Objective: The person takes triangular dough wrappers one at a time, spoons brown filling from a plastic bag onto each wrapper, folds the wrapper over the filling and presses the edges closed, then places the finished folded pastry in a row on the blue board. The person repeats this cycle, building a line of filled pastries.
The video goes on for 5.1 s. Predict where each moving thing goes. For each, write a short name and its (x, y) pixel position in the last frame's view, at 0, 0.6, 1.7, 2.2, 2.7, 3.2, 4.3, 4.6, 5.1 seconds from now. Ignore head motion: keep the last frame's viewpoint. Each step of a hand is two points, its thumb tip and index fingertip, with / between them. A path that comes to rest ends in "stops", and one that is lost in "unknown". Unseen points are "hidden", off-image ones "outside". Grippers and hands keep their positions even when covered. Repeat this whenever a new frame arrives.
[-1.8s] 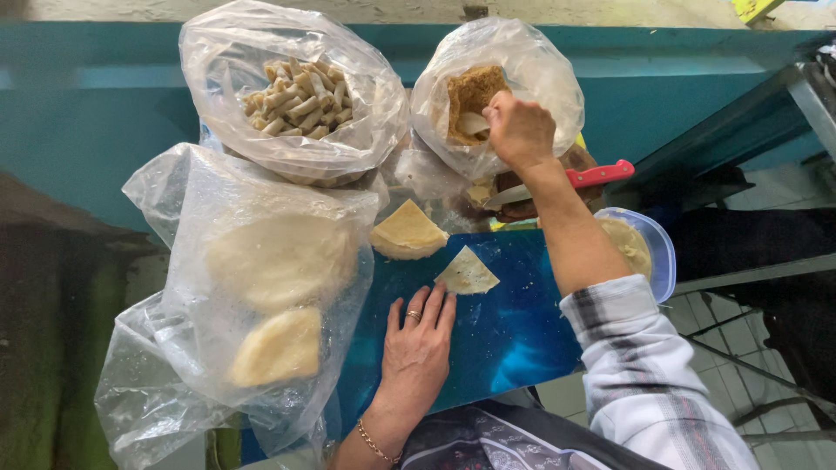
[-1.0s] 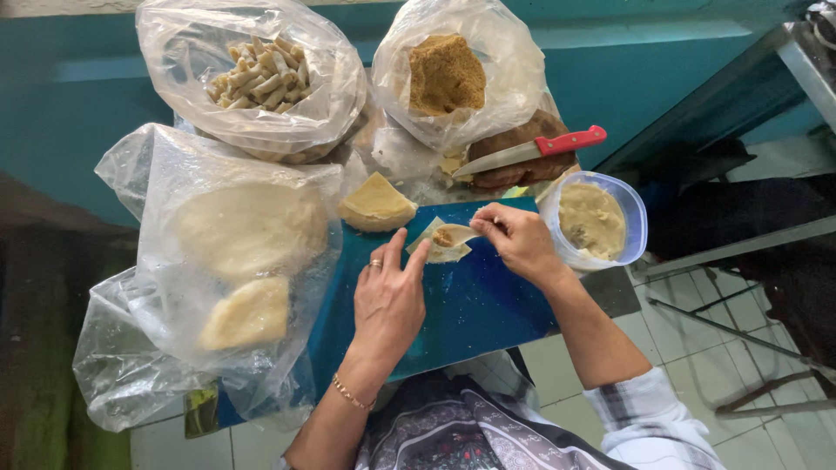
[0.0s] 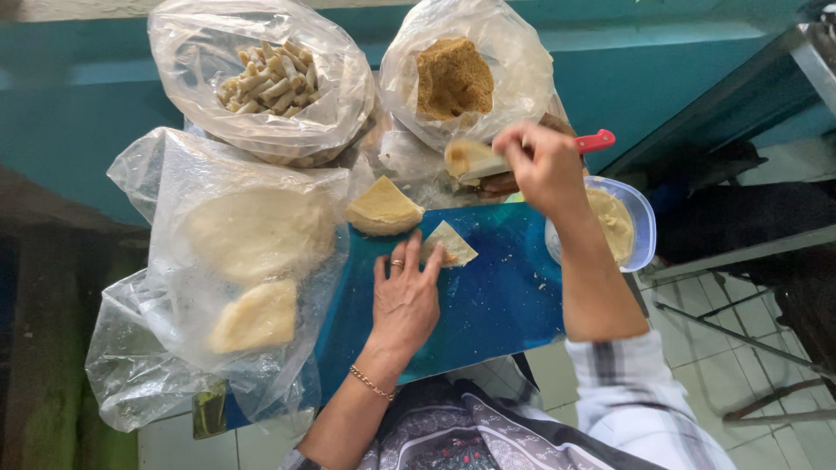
white plastic spoon: (475, 155) (463, 106) stops
dough wrapper with brown filling: (449, 245) (447, 246) (438, 234) (436, 217) (436, 225) (446, 243) (465, 308) (465, 304) (417, 184)
left hand: (424, 282)/(437, 244) (425, 262)/(416, 253) (425, 256)/(430, 254) (433, 230)/(430, 231) (427, 247)/(433, 242) (436, 261)/(437, 260) (444, 331)/(453, 315) (450, 329)/(458, 300) (420, 314)/(422, 291)
right hand: (509, 144)/(504, 146) (473, 245)/(484, 235) (446, 266)/(442, 248) (440, 228)/(444, 223) (439, 234)/(445, 227) (454, 262)/(453, 256) (475, 328)/(471, 313) (491, 322)/(472, 298) (433, 193)/(429, 176)

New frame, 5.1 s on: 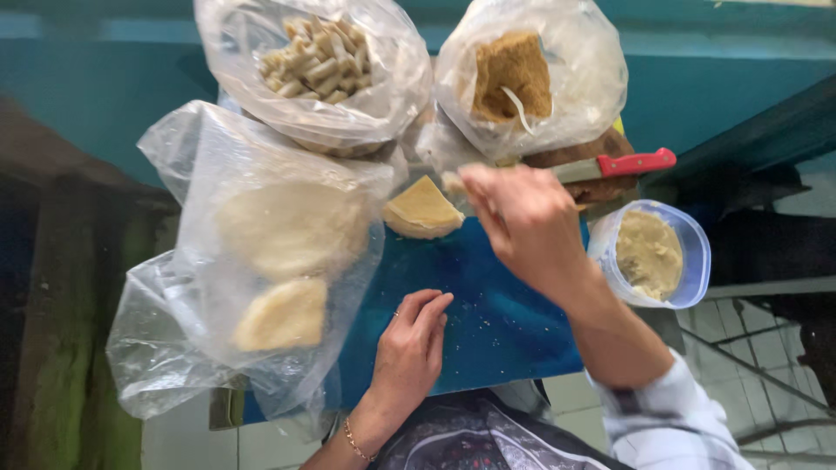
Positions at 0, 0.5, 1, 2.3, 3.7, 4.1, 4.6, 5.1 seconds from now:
small stack of triangular wrappers: hidden (421, 199) (443, 154) (450, 296) (454, 308) (458, 311) (461, 319) (442, 328)
left hand: (441, 319)/(446, 296) (452, 312)/(459, 296) (434, 243)/(435, 199) (452, 317)/(447, 301) (451, 333)/(454, 316) (463, 342)/(460, 320) (462, 338)/(457, 328) (434, 337)/(433, 332)
right hand: (473, 198)/(471, 179) (431, 205)/(437, 197) (460, 151)/(454, 152) (472, 328)/(472, 310) (469, 340)/(470, 319) (478, 332)/(478, 321) (484, 337)/(483, 333) (532, 282)/(523, 279)

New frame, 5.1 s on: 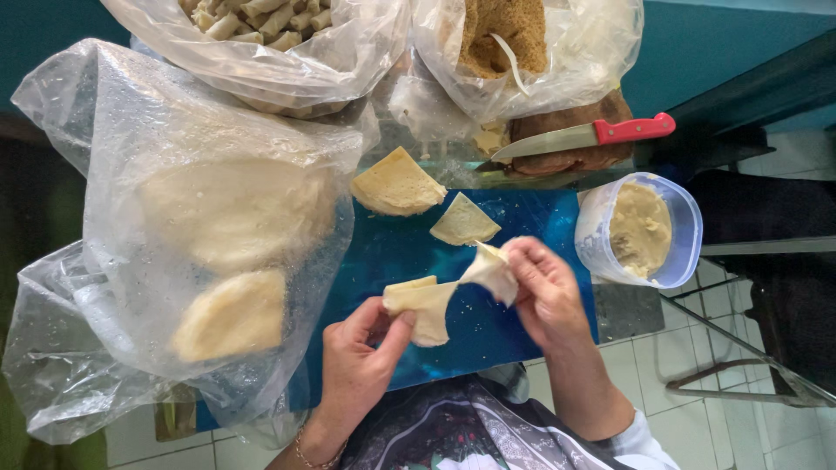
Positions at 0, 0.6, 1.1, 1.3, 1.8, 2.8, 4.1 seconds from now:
small stack of triangular wrappers: (418, 305) (417, 306) (425, 310) (425, 310) (431, 305) (429, 317) (429, 325)
triangular dough wrapper: (491, 272) (459, 250) (463, 252) (465, 254) (468, 248) stops
left hand: (410, 316)/(409, 309) (413, 317)/(411, 310) (423, 318)/(421, 312) (422, 318)/(421, 313) (435, 321)/(434, 316) (427, 328)/(426, 321) (434, 342)/(433, 326)
right hand: (513, 254)/(503, 251) (467, 267)/(473, 251) (486, 269)/(494, 263) (492, 268)/(501, 259) (454, 325)/(453, 310) (478, 295)/(476, 278) (451, 334)/(447, 317)

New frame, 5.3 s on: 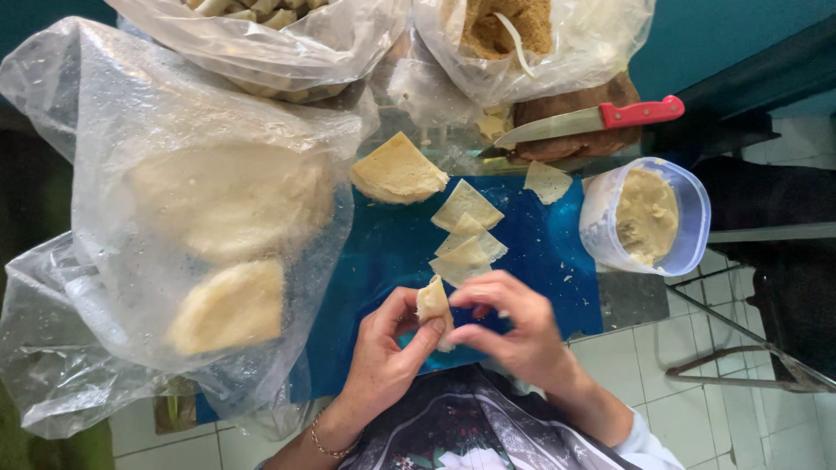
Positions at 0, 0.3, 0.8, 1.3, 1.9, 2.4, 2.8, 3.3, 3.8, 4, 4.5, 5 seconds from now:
small stack of triangular wrappers: (434, 304) (429, 303) (431, 310) (430, 315) (429, 313) (433, 315) (404, 317) (401, 320) (425, 323) (420, 324) (435, 332) (418, 338)
left hand: (442, 322)/(437, 310) (431, 324)/(434, 313) (452, 334)/(438, 311) (437, 326)/(431, 318) (441, 327)/(430, 321) (442, 329)/(432, 321) (403, 335)/(389, 317) (404, 335)/(390, 321) (431, 338)/(430, 329) (429, 336)/(426, 330) (441, 354)/(437, 345) (389, 343)/(393, 341)
right hand: (459, 330)/(464, 301) (452, 334)/(454, 309) (462, 324)/(456, 320) (466, 325)/(460, 319) (459, 329)/(455, 319) (457, 334)/(454, 314) (499, 291)/(491, 283) (466, 312)/(467, 297) (446, 348)/(450, 325) (446, 354)/(448, 332) (457, 348)/(450, 326) (519, 304)/(517, 291)

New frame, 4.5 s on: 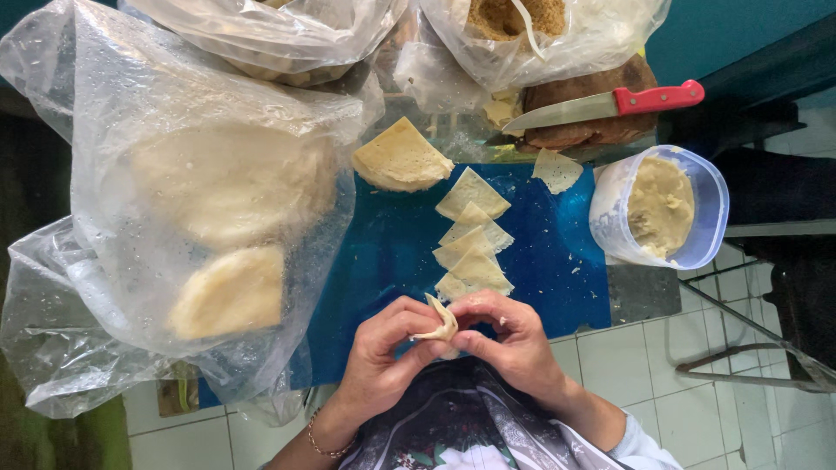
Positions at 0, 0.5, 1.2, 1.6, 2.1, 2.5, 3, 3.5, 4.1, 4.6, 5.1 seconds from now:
small stack of triangular wrappers: (439, 322) (422, 328) (418, 326) (440, 339) (439, 330) (399, 312) (406, 304) (400, 304) (435, 301) (403, 130) (400, 152)
triangular dough wrapper: hidden (497, 302) (468, 300) (471, 290) stops
triangular dough wrapper: hidden hidden hidden hidden (461, 330) (470, 310) (473, 312) (468, 315) (474, 330) (474, 330) (462, 331)
left hand: (444, 345)/(441, 335) (392, 332)/(397, 330) (400, 331)/(406, 328) (437, 350)/(438, 344) (435, 347)/(435, 334) (397, 325)/(395, 315) (392, 318)/(388, 302) (383, 313)/(383, 292) (422, 290)/(419, 276) (413, 292)/(415, 280) (439, 302)/(446, 294)
right hand: (461, 339)/(454, 316) (526, 296)/(523, 283) (465, 335)/(474, 312) (457, 348)/(456, 325) (476, 332)/(472, 325) (503, 325)/(494, 313) (476, 334)/(485, 320) (476, 334)/(474, 324) (454, 277)/(445, 259) (417, 104)/(417, 89) (479, 290)/(473, 278)

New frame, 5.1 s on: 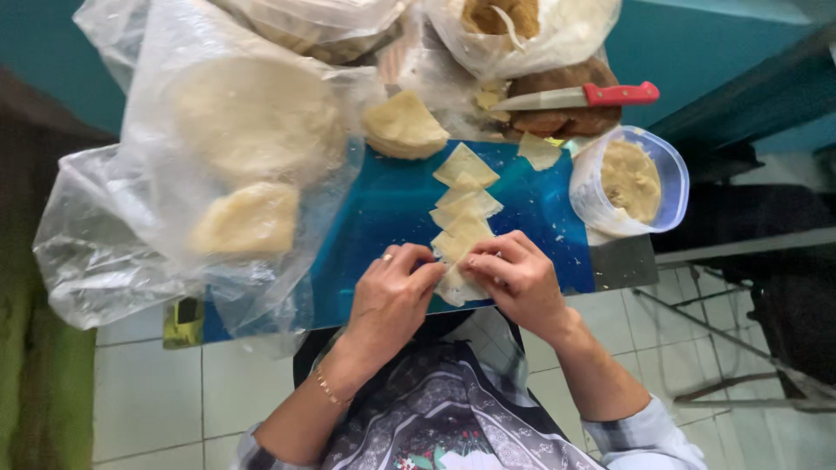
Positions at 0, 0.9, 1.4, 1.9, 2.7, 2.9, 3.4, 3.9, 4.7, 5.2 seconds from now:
triangular dough wrapper: (460, 268) (459, 260) (451, 256) (450, 257) (476, 260) (478, 263) (471, 256) stops
triangular dough wrapper: (457, 286) (464, 277) (475, 272) stops
small dough scrap: hidden hidden hidden hidden hidden (480, 262) (495, 221) (531, 167) stops
left hand: (434, 283)/(441, 273) (419, 276)/(435, 255) (423, 274)/(432, 264) (418, 289)/(428, 269) (452, 276)/(462, 262) (464, 273)/(473, 260) (451, 276)/(456, 259) (449, 307)/(450, 294) (436, 320)/(444, 301) (435, 306)/(440, 289)
right hand: (472, 276)/(467, 261) (469, 282)/(471, 268) (458, 271)/(459, 254) (457, 273)/(460, 259) (489, 280)/(477, 260) (484, 273)/(482, 256) (505, 230)/(502, 217) (545, 184)/(535, 164) (597, 240)/(612, 212) (604, 228)/(626, 224)

